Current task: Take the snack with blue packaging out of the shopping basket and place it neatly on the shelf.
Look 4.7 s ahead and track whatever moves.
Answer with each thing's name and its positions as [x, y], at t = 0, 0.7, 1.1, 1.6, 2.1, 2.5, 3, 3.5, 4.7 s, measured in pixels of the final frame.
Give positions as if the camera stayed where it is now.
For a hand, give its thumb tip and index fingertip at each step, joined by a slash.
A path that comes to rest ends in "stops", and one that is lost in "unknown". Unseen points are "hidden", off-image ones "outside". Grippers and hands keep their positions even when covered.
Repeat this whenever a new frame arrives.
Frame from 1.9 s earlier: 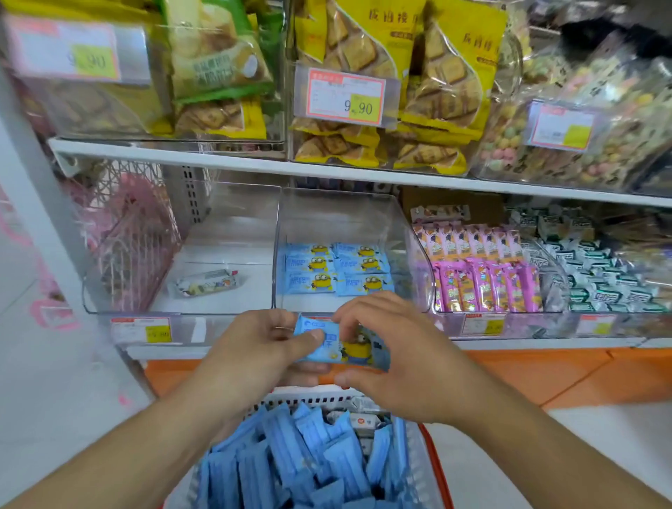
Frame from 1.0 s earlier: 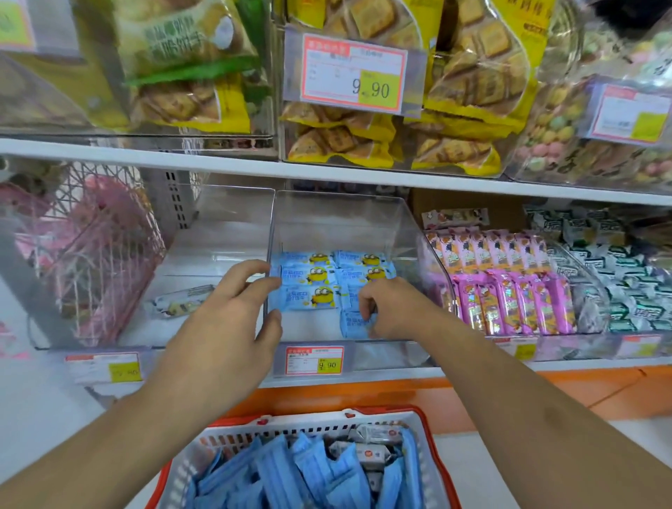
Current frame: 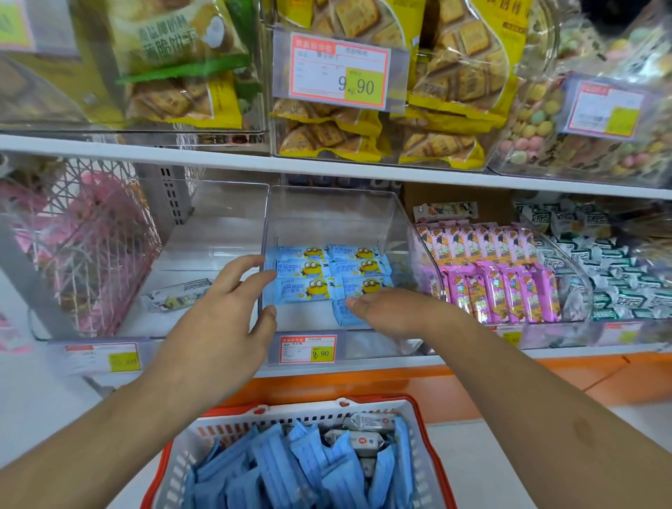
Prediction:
blue Minion snack packet: hidden hidden [331, 482] outside [300, 421] [305, 292] [285, 310] [298, 312] [298, 312]
left hand: [274, 305]/[275, 267] [207, 466]/[181, 466] outside [264, 450]/[251, 474] [308, 382]/[302, 371] [257, 315]/[272, 273] [252, 310]/[269, 267] [254, 312]/[268, 268] [261, 318]/[272, 271]
right hand: [345, 297]/[351, 298] [340, 488]/[334, 454] outside/[342, 487] [371, 460]/[335, 438] [319, 412]/[329, 392] [326, 309]/[331, 289] [302, 328]/[302, 309] [341, 292]/[322, 293] [344, 315]/[333, 297]

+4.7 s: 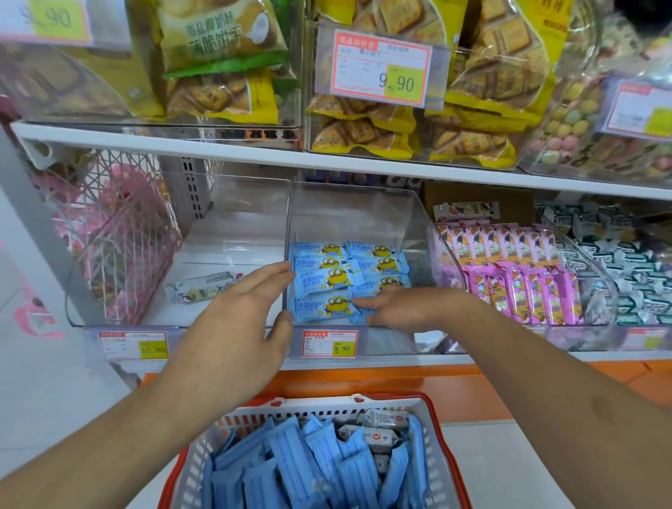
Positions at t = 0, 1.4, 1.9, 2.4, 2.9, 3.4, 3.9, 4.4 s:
blue Minion snack packet: [368, 313] [382, 295] [372, 310] stops
blue Minion snack packet: [323, 307] [334, 294] [341, 303] [348, 311] stops
left hand: [287, 312]/[298, 266] [341, 307]/[343, 312] [354, 290]/[349, 281] [334, 307]/[333, 294] [325, 306]/[332, 285] [325, 301]/[340, 286] stops
right hand: [364, 311]/[352, 294] [362, 296]/[368, 309] [379, 306]/[367, 282] [378, 304]/[377, 286] [363, 312]/[374, 281] [363, 306]/[382, 287] [367, 310]/[376, 275] [363, 303]/[378, 265]

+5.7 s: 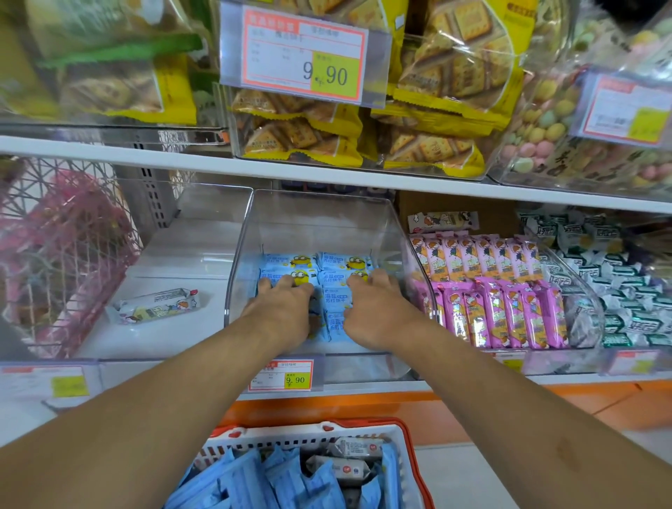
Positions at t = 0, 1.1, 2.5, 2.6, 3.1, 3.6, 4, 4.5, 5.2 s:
blue Minion snack packet: [339, 329] [357, 323] stops
blue Minion snack packet: [314, 325] [282, 330] stops
blue Minion snack packet: hidden hidden [277, 438] [281, 432] [313, 299] [284, 347] stops
left hand: [310, 317]/[311, 290] [187, 486]/[203, 468] [221, 450]/[214, 435] [228, 434]/[219, 431] [214, 291]/[220, 286] [228, 301]/[232, 280] [228, 300]/[232, 278] [228, 302]/[232, 279] [163, 498]/outside
right hand: [345, 316]/[351, 292] [344, 493]/[336, 470] [318, 480]/[304, 417] [321, 468]/[309, 410] [327, 328]/[324, 283] [310, 347]/[287, 342] [305, 320]/[303, 334] [303, 311]/[303, 351] [297, 477]/[306, 488]

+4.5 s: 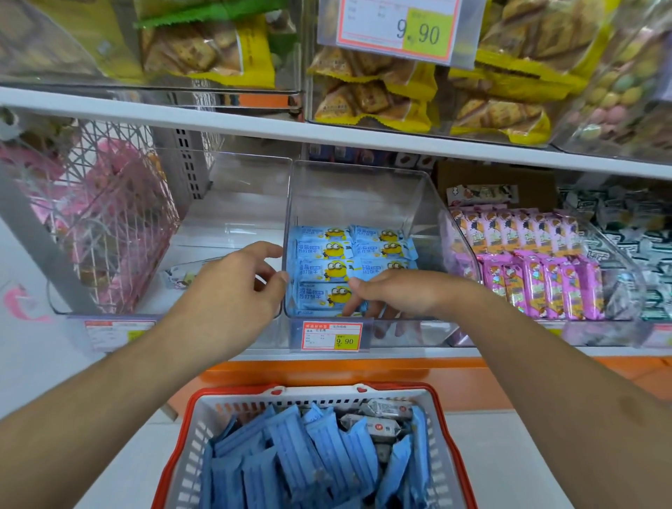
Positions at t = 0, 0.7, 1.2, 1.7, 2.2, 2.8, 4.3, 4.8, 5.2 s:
blue Minion snack packet: hidden hidden hidden [365, 437] [384, 301] [404, 309] [397, 323] stops
left hand: [285, 266]/[285, 246] [232, 438]/[208, 449] [226, 483]/[171, 460] [321, 441]/[312, 413] [384, 316]/[380, 275] [398, 316]/[394, 298] [398, 285]/[402, 296] [273, 407]/[265, 434] [218, 497]/[160, 469]
right hand: [349, 278]/[347, 317] [352, 425]/[358, 435] [355, 462]/[369, 447] [416, 447]/[418, 424] [423, 309]/[431, 296] [480, 267]/[462, 248] [475, 269]/[462, 247] [445, 366]/[431, 359] [340, 487]/[330, 418]

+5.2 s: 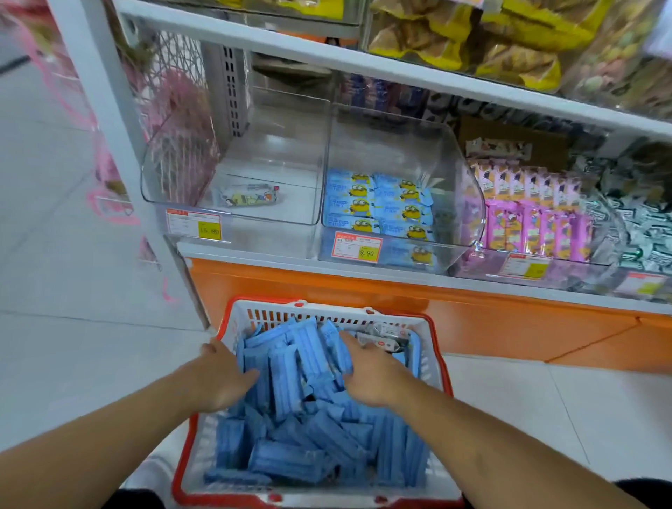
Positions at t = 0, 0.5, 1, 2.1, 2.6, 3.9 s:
blue Minion snack packet: [337, 348] [347, 336] [376, 276] [350, 170] stops
left hand: [255, 363]/[209, 342] [250, 353]/[240, 353] [354, 280]/[353, 282] [329, 179]/[338, 141] [330, 184]/[340, 143] [326, 184]/[334, 144]
right hand: [348, 374]/[343, 327] [345, 347]/[351, 318] [381, 301]/[395, 258] [362, 180]/[360, 169] [364, 187]/[370, 164] [392, 213]/[374, 211]

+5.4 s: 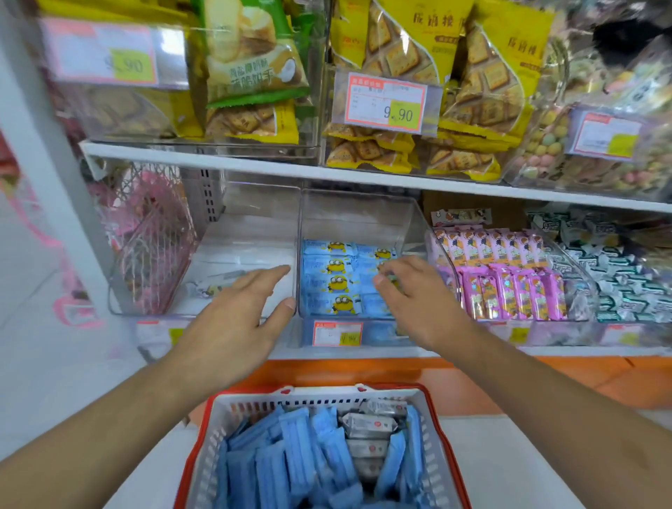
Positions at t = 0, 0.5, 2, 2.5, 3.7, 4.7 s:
blue Minion snack packet: hidden [300, 464] [359, 335] [393, 280] [383, 247] [380, 256]
left hand: [291, 296]/[293, 262] [244, 483]/[201, 460] [343, 315]/[335, 295] [371, 304]/[377, 275] [364, 256]/[372, 245] [226, 469]/[194, 450]
right hand: [376, 273]/[378, 278] [311, 486]/[297, 431] [356, 327]/[355, 322] [425, 282]/[427, 273] [445, 272]/[446, 240] [356, 479]/[350, 457]

